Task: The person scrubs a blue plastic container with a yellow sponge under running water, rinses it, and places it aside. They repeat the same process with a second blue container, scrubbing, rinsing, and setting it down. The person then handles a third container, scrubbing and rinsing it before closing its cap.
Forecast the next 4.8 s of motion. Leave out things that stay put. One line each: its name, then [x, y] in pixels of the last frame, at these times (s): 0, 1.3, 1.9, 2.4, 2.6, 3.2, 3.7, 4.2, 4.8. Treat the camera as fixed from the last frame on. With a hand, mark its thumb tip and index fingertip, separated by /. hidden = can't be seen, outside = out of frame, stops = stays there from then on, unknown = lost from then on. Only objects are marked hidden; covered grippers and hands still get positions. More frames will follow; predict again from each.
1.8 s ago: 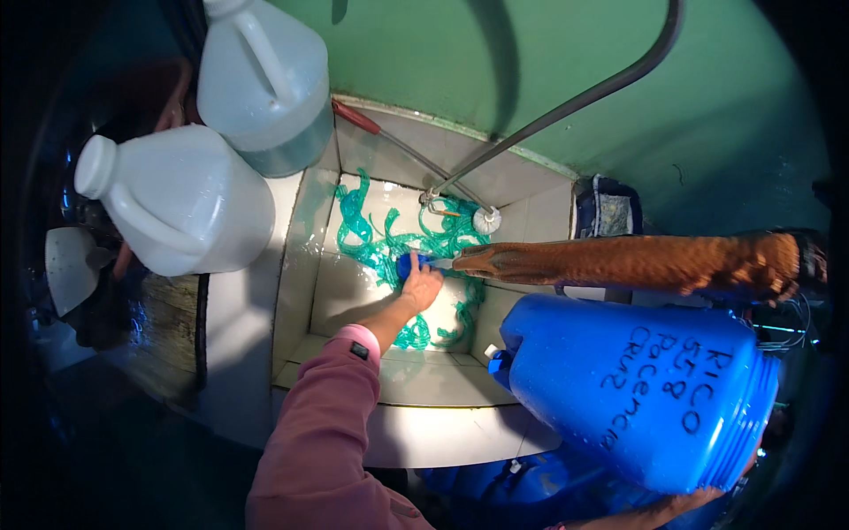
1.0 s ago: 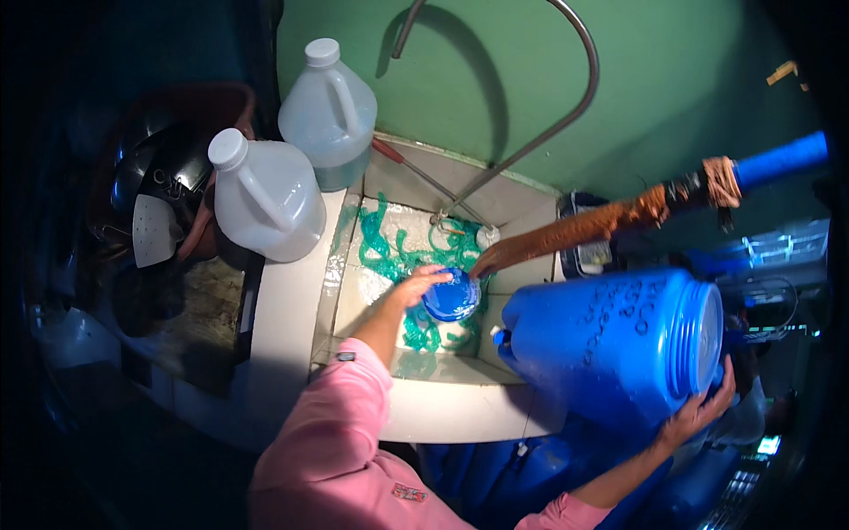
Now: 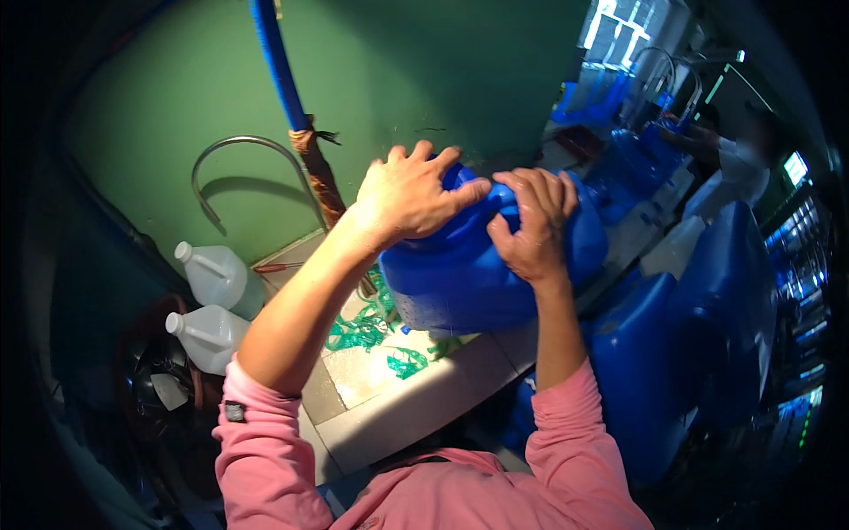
blue jerrycan with black handwriting: [484, 265] [583, 164] [510, 200] [505, 194] stops
large round blue lid: [444, 199] [583, 69] [540, 160] stops
blue jerrycan with handle: [727, 298] [727, 298] [727, 298] [727, 298] [727, 298] [727, 302] [791, 277] [462, 333] [360, 337]
large round blue lid: hidden hidden hidden [700, 338] [700, 338] [700, 334] hidden [595, 185] [395, 312]
left hand: [476, 184]/[438, 151] [338, 341]/[326, 299] [402, 386]/[383, 344] [434, 363]/[430, 317] [473, 364]/[476, 319] [497, 385]/[500, 349] [500, 380]/[499, 329] [376, 417]/[336, 351] [322, 360]/[312, 339]
right hand: [501, 214]/[504, 179] [595, 107]/[604, 109] [513, 184]/[517, 184] [521, 148]/[525, 140] [626, 143]/[629, 128] [702, 382]/[720, 371] unknown

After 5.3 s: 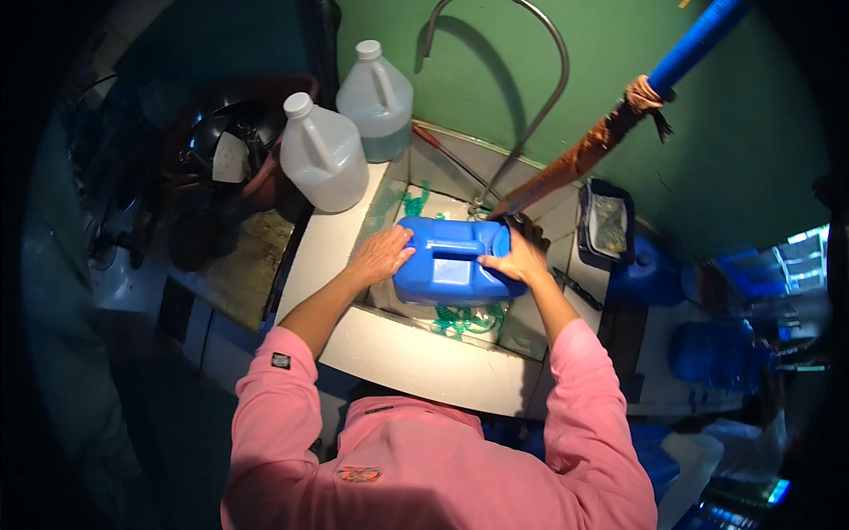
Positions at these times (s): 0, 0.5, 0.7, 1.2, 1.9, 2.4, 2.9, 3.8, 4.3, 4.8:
blue jerrycan with handle: [448, 261] [469, 268] [476, 264] [484, 268] [493, 273] [472, 262] [471, 266] [470, 278] stops
large round blue lid: [511, 246] [516, 294] [529, 276] [536, 277] [536, 277] [536, 277] [536, 277] [536, 277] [536, 277] [530, 303]
yellow scrubbing sponge: [608, 223] [608, 223] [608, 223] [608, 223] [608, 223] [608, 223] [595, 216] [493, 268] [537, 283] [468, 281]
left hand: [412, 252]/[408, 237] [449, 217]/[433, 226] [444, 233]/[442, 221] [438, 238]/[431, 224] [458, 256]/[455, 221] [461, 262]/[461, 243] [460, 270]/[456, 252] [462, 283]/[460, 266] [467, 282]/[466, 264] [465, 326]/[478, 296]
right hand: [482, 265]/[505, 215] [515, 325]/[498, 290] [514, 311]/[518, 265] [562, 311]/[565, 291] [446, 207]/[455, 213] [538, 270]/[544, 247] [584, 231]/[597, 211] [496, 272]/[508, 257] [529, 293]/[537, 282] [505, 269]/[509, 264]

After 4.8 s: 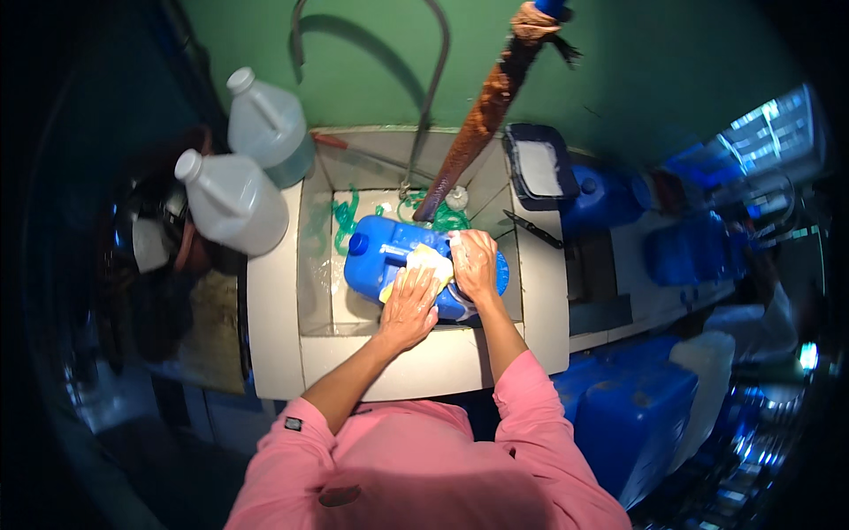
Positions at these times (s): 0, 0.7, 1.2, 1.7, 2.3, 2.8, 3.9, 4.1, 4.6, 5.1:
blue jerrycan with handle: [418, 269] [424, 264] [429, 260] [416, 264] [415, 250] [416, 281] [371, 316] [366, 315] [376, 273] [396, 255]
large round blue lid: [487, 273] [485, 266] [476, 265] [470, 257] [482, 262] [482, 262] [400, 398] [354, 396] [333, 315] [363, 296]
yellow scrubbing sponge: [419, 270] [397, 303] [373, 262] [406, 258] [453, 253] [418, 254] [461, 224] [471, 238] [447, 290] [503, 218]
small blue screw cap: [358, 244] [358, 244] [358, 244] [358, 244] [358, 244] [358, 244] [252, 365] hidden hidden hidden
left hand: [433, 314]/[435, 281] [398, 318]/[404, 298] [386, 270]/[371, 253] [384, 232]/[389, 238] [446, 284]/[436, 255] [411, 301]/[404, 281] [333, 362]/[322, 368] [300, 365]/[280, 364] [304, 326]/[293, 322] [326, 333]/[322, 324]
right hand: [452, 246]/[454, 239] [432, 263]/[441, 247] [432, 267]/[446, 255] [436, 277]/[452, 263] [445, 292]/[450, 262] [420, 271]/[409, 252] [433, 221]/[441, 223] [443, 212]/[445, 225] [425, 285]/[419, 250] [441, 257]/[421, 249]

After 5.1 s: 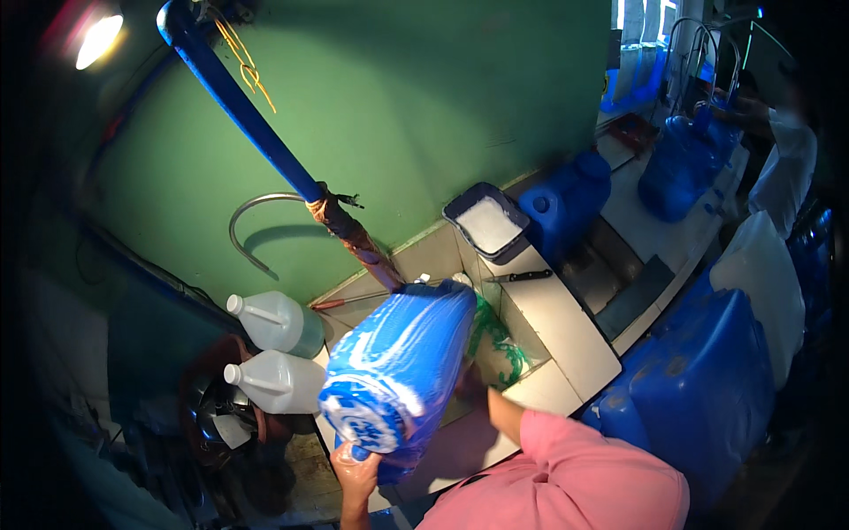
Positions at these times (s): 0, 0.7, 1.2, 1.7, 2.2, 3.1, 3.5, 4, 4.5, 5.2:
blue jerrycan with handle: [398, 371] [432, 353] [437, 348] [444, 351] [436, 349] [433, 363] [436, 349] [444, 351] [443, 346] [447, 343]
large round blue lid: [362, 413] [463, 332] [468, 317] stops
yellow scrubbing sponge: [462, 299] [487, 225] stops
brown cloth hose sleeve: [356, 238] [356, 238] [356, 238] [369, 275] [376, 272] [327, 325] [369, 279] [369, 276] [371, 269] [368, 259]
small blue screw cap: hidden [375, 379] [380, 371] [385, 364] [390, 356] [392, 362] [393, 364] [386, 371] [388, 357] hidden
left hand: [379, 446]/[374, 441] [433, 362]/[423, 353] [404, 366]/[392, 352] [404, 360]/[392, 348] [402, 362]/[385, 348] [401, 363]/[401, 360] [400, 375]/[397, 359] [388, 374]/[393, 358] [397, 351]/[392, 358] [411, 348]/[405, 336]
right hand: [460, 345]/[445, 345] [475, 259]/[484, 238] [391, 329]/[410, 329] [379, 342]/[393, 342] [383, 338]/[397, 333] [376, 374]/[370, 362] [384, 350]/[393, 338] [389, 351]/[397, 338] [397, 347]/[399, 336] [402, 328]/[403, 327]

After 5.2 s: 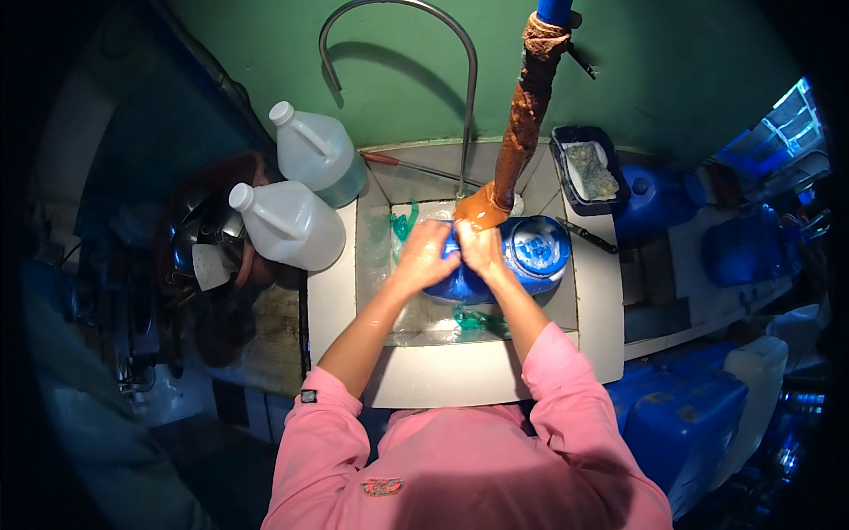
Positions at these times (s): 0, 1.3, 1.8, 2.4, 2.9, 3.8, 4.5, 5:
blue jerrycan with handle: [494, 261] [454, 244] [456, 245] [460, 262] [483, 274] [449, 260] stops
large round blue lid: [539, 246] [539, 246] [539, 246] [539, 246] [539, 246] [539, 246] [489, 253] [482, 244]
brown cloth hose sleeve: [519, 132] [536, 163] [571, 155] [571, 141] [500, 156] [564, 138] [521, 135] [531, 144]
left hand: [452, 246]/[451, 230] [469, 232]/[449, 220] [468, 227]/[447, 223] [473, 261]/[453, 255] [496, 276]/[485, 275] [455, 266]/[441, 250] stops
right hand: [458, 222]/[457, 221] [473, 249]/[487, 249] [526, 246]/[532, 253] [535, 237]/[542, 232] [383, 253]/[391, 246] [506, 211]/[512, 225] [470, 218]/[483, 217] [454, 218]/[460, 215]

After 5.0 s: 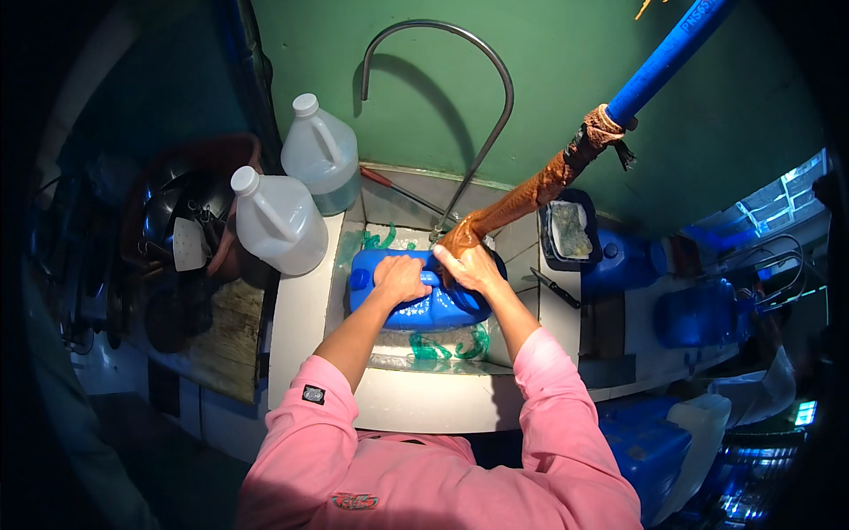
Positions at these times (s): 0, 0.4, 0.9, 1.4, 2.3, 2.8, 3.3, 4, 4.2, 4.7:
blue jerrycan with handle: [422, 289] [422, 284] [421, 292] [421, 294] [428, 309] [427, 312] [437, 314] [442, 298] [456, 291] [460, 301]
large round blue lid: [468, 282] hidden hidden hidden hidden hidden hidden [492, 331] [492, 331] hidden
brown cloth hose sleeve: [524, 196] [544, 216] [529, 196] [509, 197] [496, 208] [492, 196] [475, 168] [524, 183] [524, 183] [516, 170]
small blue screw cap: [359, 278] [359, 278] [359, 278] [359, 278] hidden hidden [351, 267] [425, 339] [443, 355] [476, 371]
left hand: [427, 291]/[416, 273] [429, 285]/[416, 267] [424, 296]/[413, 280] [421, 291]/[411, 283] [315, 293]/[299, 283] [324, 313]/[305, 304] [418, 317]/[411, 304] [456, 286]/[449, 295] [474, 287]/[450, 263] [460, 210]/[460, 186]
right hand: [439, 251]/[443, 249] [478, 305]/[493, 295] [491, 278]/[494, 265] [428, 281]/[440, 282] [534, 301]/[523, 287] [513, 298]/[515, 297] [419, 240]/[423, 253] [437, 315]/[457, 300] [445, 308]/[472, 283] [467, 325]/[480, 286]

